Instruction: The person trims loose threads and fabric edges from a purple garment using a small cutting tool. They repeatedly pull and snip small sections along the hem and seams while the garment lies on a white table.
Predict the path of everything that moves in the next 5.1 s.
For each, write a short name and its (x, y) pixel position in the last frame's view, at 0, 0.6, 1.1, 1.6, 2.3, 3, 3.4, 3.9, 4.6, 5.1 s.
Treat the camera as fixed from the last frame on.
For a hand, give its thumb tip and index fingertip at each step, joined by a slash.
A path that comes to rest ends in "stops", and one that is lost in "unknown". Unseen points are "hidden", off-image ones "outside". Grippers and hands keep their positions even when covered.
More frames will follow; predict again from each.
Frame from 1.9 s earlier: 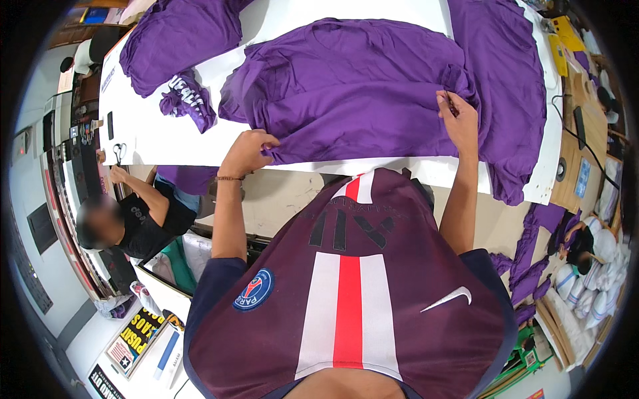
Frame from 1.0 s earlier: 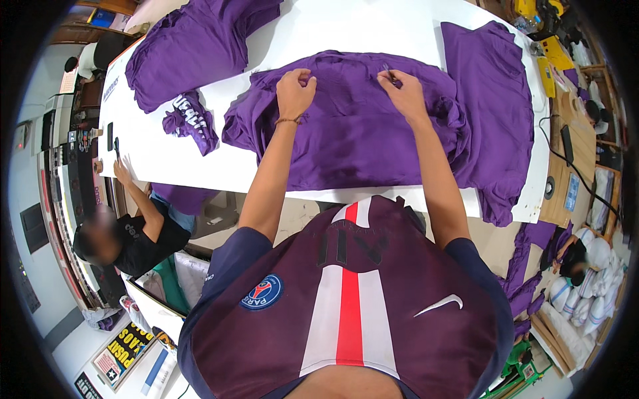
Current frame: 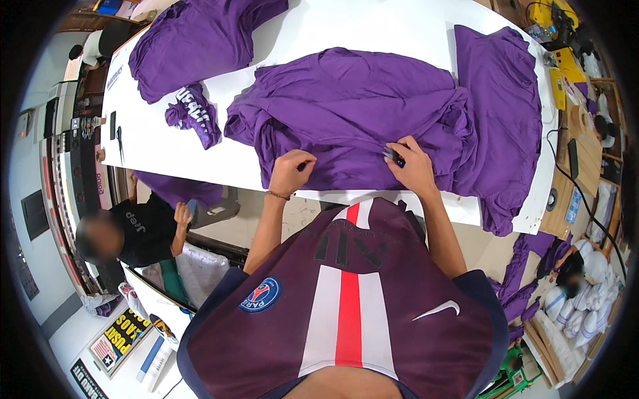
small black thread snips: (394, 158) (399, 133) (386, 144) (348, 137) (342, 137) (332, 134) (332, 132) (330, 130) (428, 128) (403, 145)
left hand: (313, 162)/(313, 157) (329, 136)/(320, 135) (329, 132)/(324, 134) (326, 139)/(321, 138) (324, 139)/(320, 138) (322, 140)/(320, 134) (322, 140)/(319, 134) (323, 140)/(320, 134) (332, 132)/(327, 132) (326, 154)/(323, 152)
right hand: (391, 160)/(390, 147) (386, 133)/(391, 125) (372, 146)/(377, 136) (345, 145)/(353, 136) (341, 143)/(348, 135) (337, 141)/(345, 134) (335, 139)/(340, 130) (333, 138)/(340, 133) (418, 122)/(418, 126) (396, 148)/(401, 142)

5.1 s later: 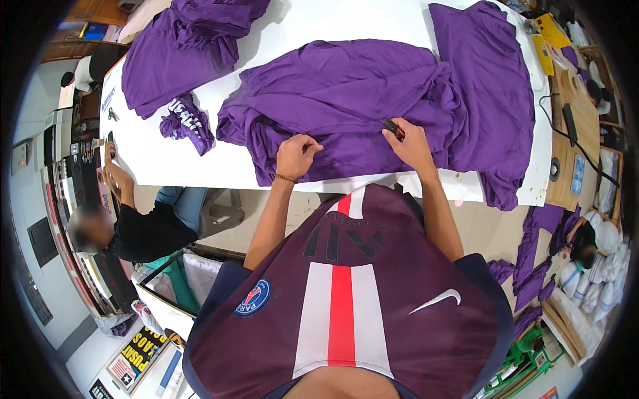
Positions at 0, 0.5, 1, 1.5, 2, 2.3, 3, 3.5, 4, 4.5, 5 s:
small black thread snips: (393, 129) (397, 130) (398, 127) (410, 124) (401, 127) (402, 120) (393, 130) (389, 131) (382, 134) stops
left hand: (318, 147)/(314, 145) (337, 195)/(337, 192) (277, 249)/(275, 251) (281, 206)/(280, 202) (341, 169)/(340, 162) (378, 120)/(374, 115) (372, 122)/(370, 121) (376, 126)/(372, 125) (370, 131)/(368, 129) (370, 133)/(367, 132) (302, 202)/(301, 197)
right hand: (386, 132)/(391, 126) (390, 135)/(395, 129) (390, 131)/(395, 126) (401, 128)/(404, 124) (393, 131)/(395, 125) (395, 126)/(397, 120) (389, 134)/(394, 127) (386, 136)/(392, 129) (381, 141)/(386, 132) (380, 138)/(384, 132) (375, 133)/(379, 122)

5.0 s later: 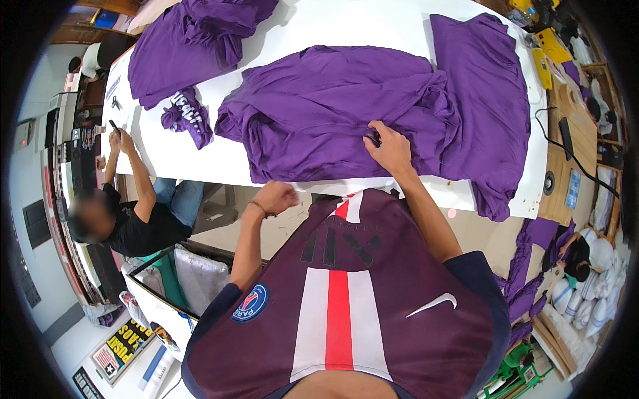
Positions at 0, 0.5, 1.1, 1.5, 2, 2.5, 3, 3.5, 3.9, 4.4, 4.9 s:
small black thread snips: (373, 137) (386, 109) (394, 106) (393, 108) (389, 100) (387, 100) (389, 101) (392, 103) (331, 112) (311, 117) (337, 127)
left hand: (294, 201)/(293, 196) (314, 133)/(295, 123) (294, 105)/(288, 99) (283, 102)/(285, 103) (301, 113)/(300, 120) (305, 117)/(305, 111) (321, 116)/(316, 109) (303, 108)/(302, 110) (301, 108)/(299, 108) (303, 108)/(300, 109) (284, 153)/(282, 152)
right hand: (369, 138)/(373, 127) (378, 106)/(381, 104) (383, 100)/(382, 103) (382, 103)/(386, 104) (382, 96)/(386, 98) (380, 96)/(385, 100) (381, 97)/(386, 100) (383, 95)/(389, 95) (329, 115)/(335, 113) (311, 125)/(321, 122) (334, 134)/(342, 128)

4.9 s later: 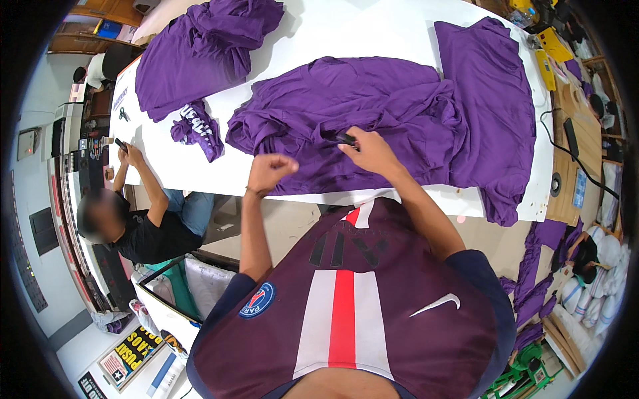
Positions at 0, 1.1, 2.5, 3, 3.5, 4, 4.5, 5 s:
small black thread snips: (346, 140) (398, 124) (397, 133) (385, 147) (382, 143) (397, 140) (405, 130) (403, 128)
left hand: (296, 167)/(293, 166) (369, 131)/(364, 128) (372, 134)/(370, 130) (366, 128)/(366, 128) (368, 132)/(368, 132) (377, 134)/(376, 135) (382, 135)/(379, 132) (378, 138)/(377, 137)
right hand: (343, 146)/(351, 140) (389, 127)/(389, 120) (384, 133)/(384, 134) (388, 132)/(376, 151) (383, 130)/(379, 148) (401, 123)/(390, 132) (391, 127)/(395, 127) (389, 125)/(396, 129)

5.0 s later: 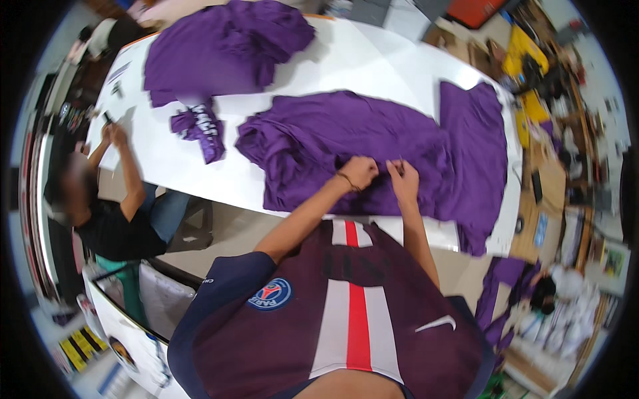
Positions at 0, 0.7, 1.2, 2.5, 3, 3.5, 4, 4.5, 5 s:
small black thread snips: (400, 168) (392, 188) (386, 183) (408, 159) (393, 164) (399, 165) (408, 161) stops
left hand: (376, 174)/(374, 172) (373, 178)/(371, 174) (370, 179)/(368, 176) (280, 176)/(269, 171) (328, 160)/(325, 156) (301, 140)/(306, 140) (300, 137)/(303, 137) (301, 137)/(305, 137) (303, 140)/(310, 138)
right hand: (389, 163)/(393, 168) (392, 175)/(381, 191) (381, 171)/(381, 189) (395, 156)/(398, 157) (386, 167)/(393, 161) (395, 163)/(398, 157) (403, 148)/(401, 143) (409, 150)/(404, 144) (410, 150)/(404, 142)

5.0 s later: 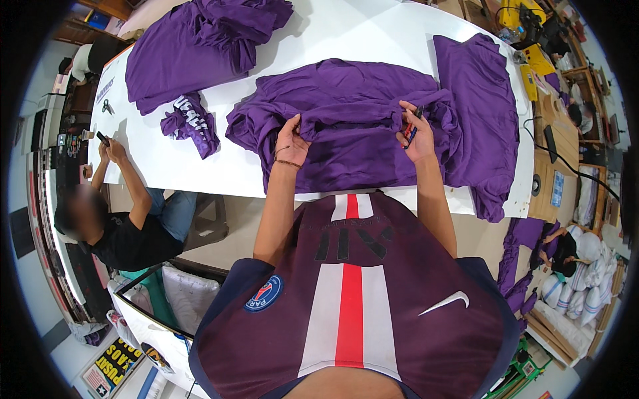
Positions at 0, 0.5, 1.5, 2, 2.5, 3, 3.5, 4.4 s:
small black thread snips: (413, 123) (414, 126) (401, 166) (417, 91) (416, 73) (448, 141) (418, 132) (363, 136)
left hand: (295, 117)/(302, 115) (298, 120)/(302, 117) (309, 171)/(310, 164) (306, 97)/(301, 92) (293, 80)/(288, 74) (286, 158)/(288, 150) (306, 153)/(312, 144) (314, 163)/(306, 156)
right hand: (409, 112)/(402, 103) (404, 116)/(401, 106) (397, 172)/(397, 165) (403, 89)/(404, 91) (408, 74)/(413, 71) (433, 138)/(434, 138) (402, 130)/(405, 127) (356, 140)/(358, 131)

